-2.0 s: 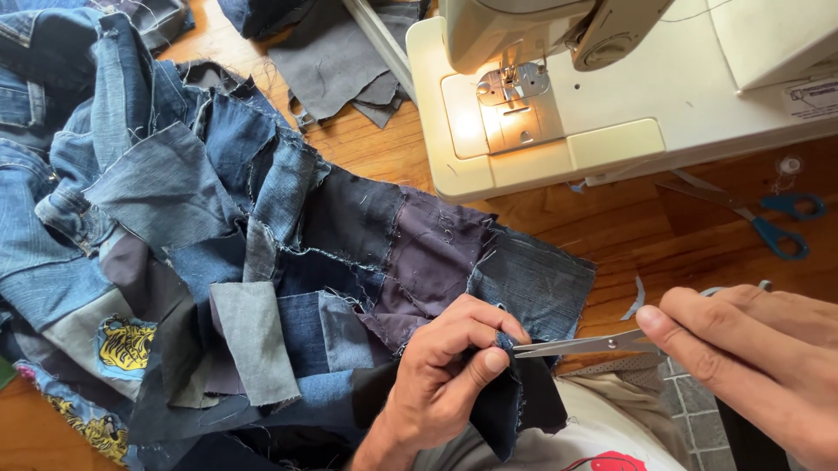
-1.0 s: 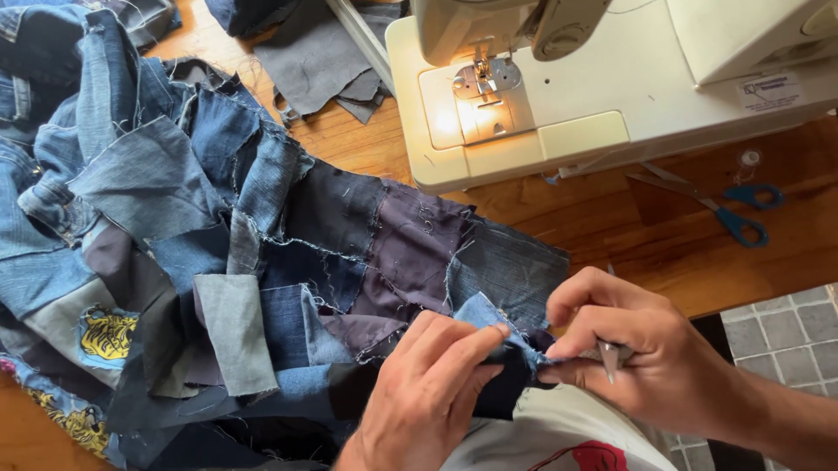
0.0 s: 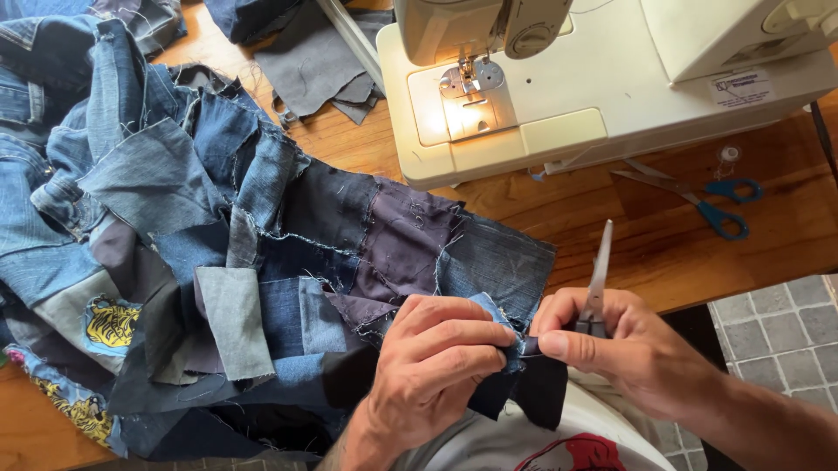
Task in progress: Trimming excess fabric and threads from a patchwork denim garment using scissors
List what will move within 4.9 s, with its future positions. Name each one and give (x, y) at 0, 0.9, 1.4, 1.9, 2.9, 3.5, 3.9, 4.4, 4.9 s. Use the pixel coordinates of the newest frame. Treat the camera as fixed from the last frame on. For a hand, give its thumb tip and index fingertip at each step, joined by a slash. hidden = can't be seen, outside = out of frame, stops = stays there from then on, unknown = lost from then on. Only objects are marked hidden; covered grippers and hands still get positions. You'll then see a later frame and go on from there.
grey-handled scissors: (593, 304) (568, 324) (565, 330) (581, 307) (636, 260) (595, 244) (581, 261) (612, 346) (539, 300)
left hand: (487, 357)/(502, 360) (480, 373)/(493, 359) (507, 376)/(482, 378) (497, 355)/(485, 373) (418, 351)/(413, 311) (365, 257)/(356, 241) (364, 256)/(355, 185) (431, 280)/(405, 287) (467, 331)/(480, 315)
right hand: (549, 342)/(550, 353) (536, 365)/(537, 363) (523, 379)/(529, 373) (533, 348)/(523, 325) (591, 264)/(589, 233) (562, 272)/(549, 256) (542, 296)/(534, 272) (529, 346)/(543, 334) (477, 341)/(487, 273)

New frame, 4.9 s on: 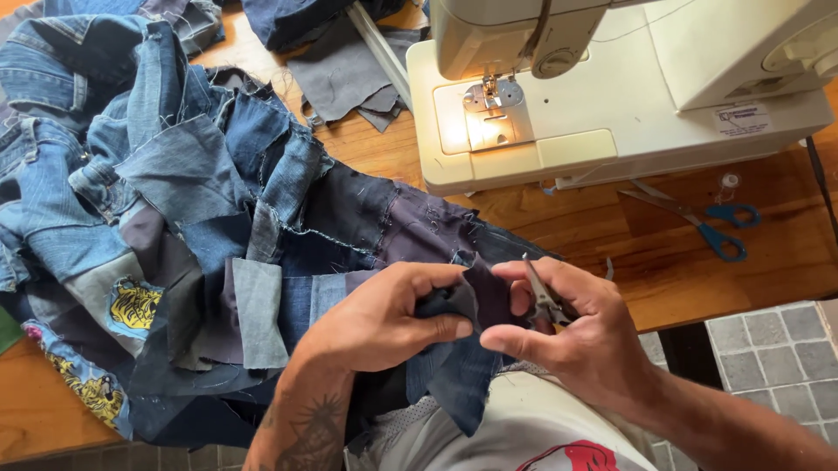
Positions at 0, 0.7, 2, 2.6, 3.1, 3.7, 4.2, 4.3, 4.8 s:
grey-handled scissors: (546, 304) (638, 307) (581, 345) (559, 322) (537, 340) (551, 337) (544, 317) (545, 315) (553, 296)
left hand: (478, 328)/(490, 314) (431, 251)/(437, 283) (482, 315)/(466, 291) (468, 300)/(454, 289) (476, 313)/(467, 320) (458, 306)/(466, 305) (483, 319)/(471, 300) (496, 330)/(475, 302) (488, 321)/(483, 292)
right hand: (486, 339)/(497, 276) (579, 321)/(581, 305) (578, 314)/(544, 311) (507, 310)/(513, 309) (502, 325)/(498, 310) (520, 323)/(511, 309) (508, 305)/(510, 296) (507, 308)/(497, 298) (499, 303)/(495, 304)

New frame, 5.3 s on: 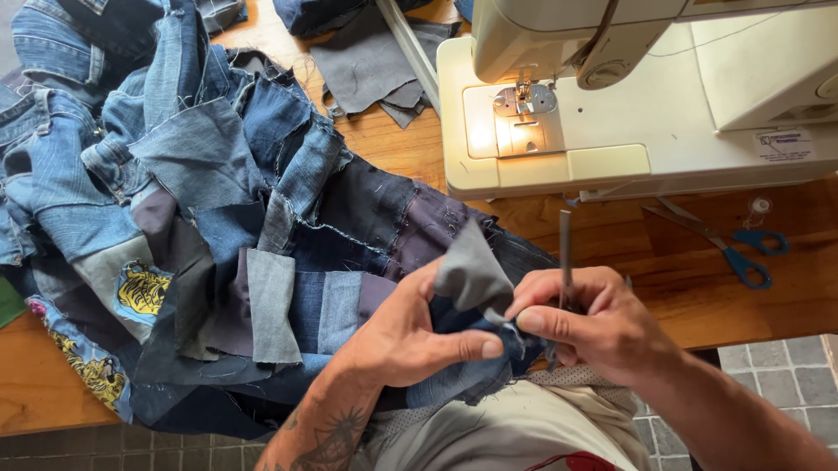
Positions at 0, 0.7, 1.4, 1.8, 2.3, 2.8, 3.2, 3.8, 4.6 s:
grey-handled scissors: (567, 290) (565, 303) (535, 260) (521, 253) (524, 281) (557, 233) (539, 227) (542, 231) hidden
left hand: (501, 344)/(495, 298) (486, 318)/(424, 246) (488, 319)/(495, 310) (477, 277)/(473, 269) (461, 305)/(476, 302) (490, 343)/(498, 320) (490, 299)/(520, 303) (491, 336)/(501, 337) (481, 321)/(482, 337)
right hand: (527, 318)/(513, 317) (520, 304)/(515, 294) (508, 275)/(504, 276) (497, 269)/(501, 281) (497, 318)/(510, 313) (542, 258)/(523, 254) (533, 249)/(513, 246) (518, 247)/(540, 257) unknown

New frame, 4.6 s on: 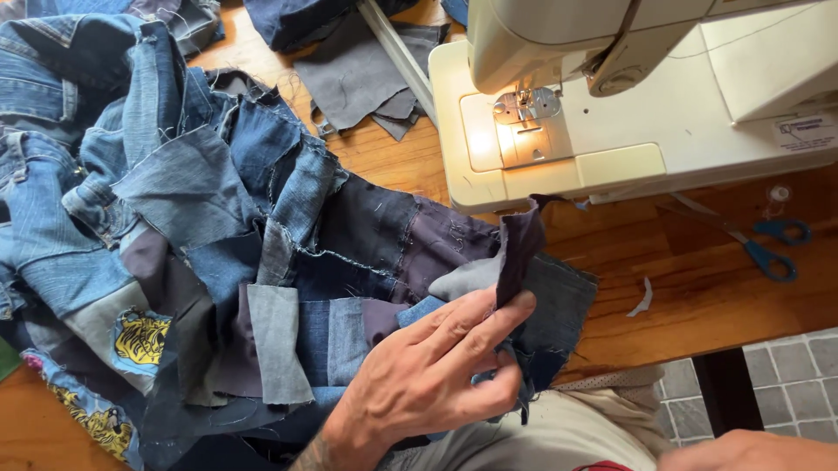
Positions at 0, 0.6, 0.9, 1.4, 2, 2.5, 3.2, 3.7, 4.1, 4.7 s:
grey-handled scissors: hidden hidden outside (653, 414) (642, 411) (638, 405) (640, 409) (639, 400) (687, 274) hidden
left hand: (497, 350)/(500, 368) (525, 357)/(518, 372) (538, 362)/(526, 379) (545, 366)/(527, 376) (539, 360)/(527, 371) (540, 357)/(527, 368) (534, 349)/(523, 371) (523, 350)/(516, 373) (534, 347)/(533, 352) (476, 312)/(425, 264)

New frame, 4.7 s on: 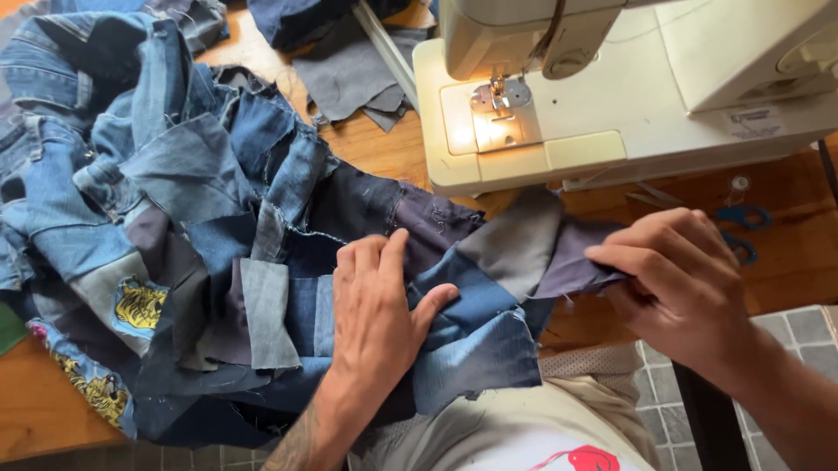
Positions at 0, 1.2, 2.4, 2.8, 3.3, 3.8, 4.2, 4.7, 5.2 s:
patchwork denim garment: (258, 243) (247, 242) (242, 246) (238, 249) (235, 253) (240, 247) (238, 247) (220, 260) (216, 280)
left hand: (454, 287)/(406, 241) (381, 281)/(404, 216) (434, 338)/(427, 295) (413, 329)/(426, 279) (437, 344)/(421, 344) (384, 295)/(393, 283) (344, 330)/(374, 295) (325, 376)/(324, 385) (302, 388)/(340, 365)
right hand: (594, 259)/(588, 251) (520, 295)/(560, 233) (466, 284)/(425, 218) (442, 292)/(393, 243) (481, 206)/(449, 172) (434, 455)/(409, 444) (470, 327)/(453, 223) (494, 320)/(472, 270) (511, 313)/(473, 270)

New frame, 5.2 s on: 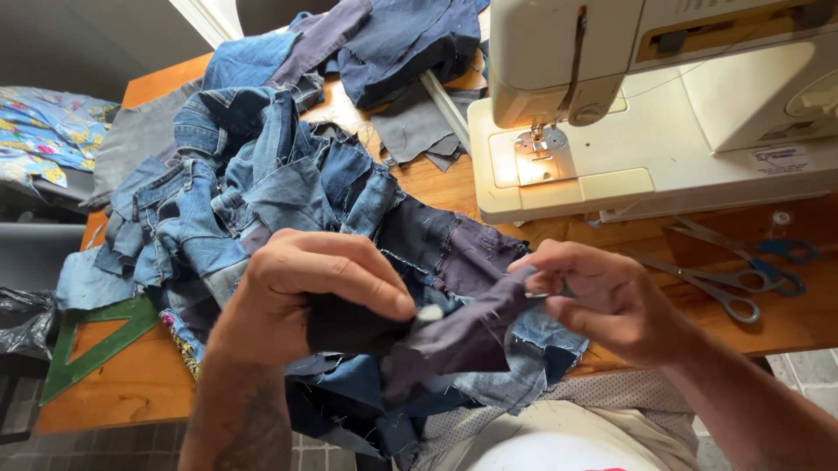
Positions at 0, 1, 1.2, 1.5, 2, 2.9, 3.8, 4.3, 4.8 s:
patchwork denim garment: (327, 259) (344, 254) (347, 251) (341, 249) stops
left hand: (386, 319)/(408, 317) (409, 305)/(435, 324) (427, 360)/(436, 350) (375, 332)/(406, 349) (520, 343)/(520, 299) (507, 321)/(496, 298) (501, 261)/(503, 264) (508, 293)/(486, 284) (508, 296)/(484, 291)
right hand: (543, 313)/(511, 275) (540, 341)/(547, 347) (556, 347)/(579, 344) (567, 356)/(596, 338) (544, 345)/(559, 301) (562, 328)/(551, 315) (537, 327)/(539, 301) (532, 325)/(548, 311) (522, 317)/(531, 307)

